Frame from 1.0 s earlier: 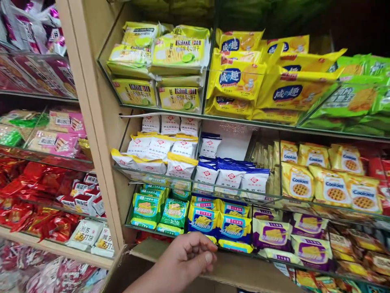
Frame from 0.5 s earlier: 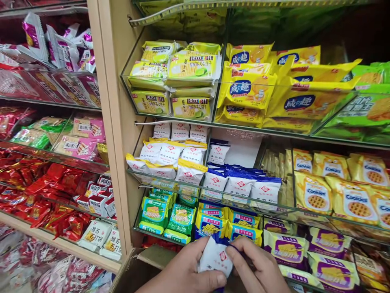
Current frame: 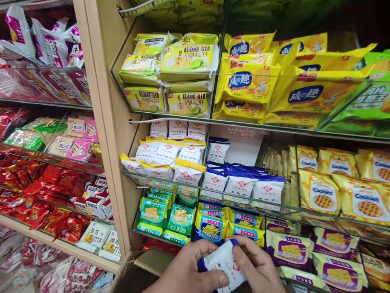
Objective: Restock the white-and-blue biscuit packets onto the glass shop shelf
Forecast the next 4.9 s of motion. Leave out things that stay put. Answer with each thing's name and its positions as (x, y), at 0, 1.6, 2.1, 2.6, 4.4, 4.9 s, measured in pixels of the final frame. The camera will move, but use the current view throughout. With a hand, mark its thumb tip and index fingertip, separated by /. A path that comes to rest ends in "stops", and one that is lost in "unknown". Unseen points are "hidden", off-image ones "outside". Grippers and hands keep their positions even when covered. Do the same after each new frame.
white-and-blue biscuit packet: (223, 265) (218, 262) (223, 262) (277, 167) (216, 155) (216, 155)
left hand: (230, 279)/(222, 262) (204, 228)/(200, 247) (219, 245)/(213, 247) (202, 232)/(209, 239) (218, 264)/(221, 268) (220, 268)/(221, 270)
right hand: (234, 244)/(230, 251) (233, 239)/(229, 245) (236, 241)/(229, 245) (274, 184)/(287, 167) unknown

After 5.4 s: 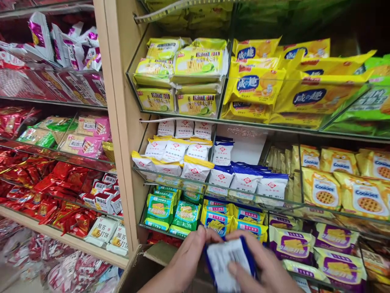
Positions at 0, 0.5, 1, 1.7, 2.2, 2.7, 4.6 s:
white-and-blue biscuit packet: (229, 264) (225, 255) (239, 237) (221, 237) (247, 152) (223, 156) (223, 155)
left hand: (203, 222)/(221, 247) (219, 232)/(222, 243) (219, 232)/(220, 221) (220, 239)/(215, 218) (217, 238)/(216, 234) (222, 250)/(221, 251) (205, 228)/(216, 245)

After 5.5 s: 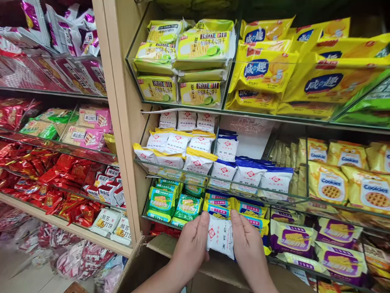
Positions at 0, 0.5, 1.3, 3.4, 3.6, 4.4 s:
white-and-blue biscuit packet: (220, 236) (221, 242) (248, 141) (244, 145) stops
left hand: (210, 213)/(215, 237) (214, 217)/(210, 239) (218, 230)/(220, 252) (223, 236)/(220, 258) (223, 237)/(220, 259) (213, 227)/(223, 228)
right hand: (230, 214)/(228, 231) (221, 226)/(217, 224) (250, 145)/(254, 143) unknown

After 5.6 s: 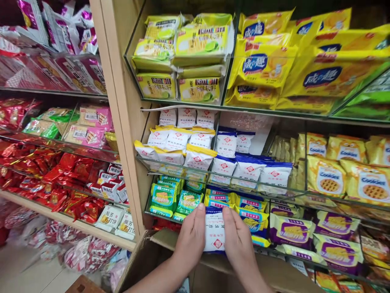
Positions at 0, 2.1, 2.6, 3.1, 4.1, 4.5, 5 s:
white-and-blue biscuit packet: (214, 231) (226, 145) stops
white-and-blue biscuit packet: hidden hidden hidden (224, 283) (223, 235) (220, 236) (235, 225)
left hand: (208, 206)/(209, 223) (218, 222)/(216, 238) (220, 222)/(219, 239) (202, 208)/(222, 230) (213, 212)/(215, 223) (219, 221)/(217, 214) (212, 215)/(211, 207)

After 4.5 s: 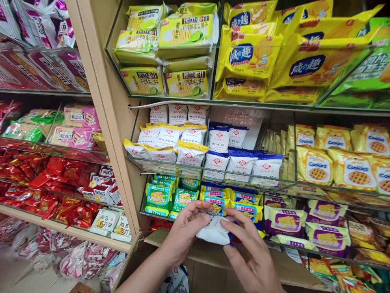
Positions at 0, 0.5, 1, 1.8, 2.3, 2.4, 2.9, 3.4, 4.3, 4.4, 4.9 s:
white-and-blue biscuit packet: (214, 230) (229, 218) (239, 137) stops
white-and-blue biscuit packet: hidden hidden hidden hidden hidden hidden (216, 252) (221, 230) (215, 220) (216, 221) (289, 157)
left hand: (213, 216)/(212, 209) (206, 210)/(206, 203) (215, 219)/(213, 216) (220, 224)/(218, 225) (221, 229)/(220, 230) (221, 229)/(220, 230) (201, 213)/(222, 227) (223, 228)/(226, 228) (215, 222)/(209, 195) (217, 225)/(208, 192) (205, 209)/(208, 202)
right hand: (228, 247)/(222, 224) (240, 224)/(245, 209) (240, 135)/(238, 122) (227, 288)/(223, 280) unknown

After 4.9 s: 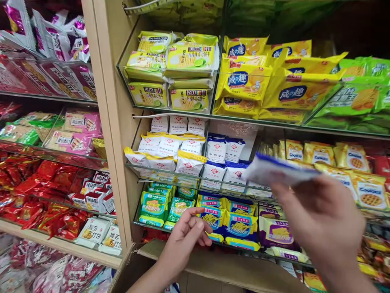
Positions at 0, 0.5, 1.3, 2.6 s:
white-and-blue biscuit packet: (280, 172) (236, 152) stops
left hand: (203, 220)/(205, 213) (213, 234)/(213, 232) (220, 239)/(217, 239) (219, 244)/(219, 246)
right hand: (265, 191)/(277, 178) (237, 157)/(240, 147) (244, 161)/(248, 149) (244, 224)/(239, 212)

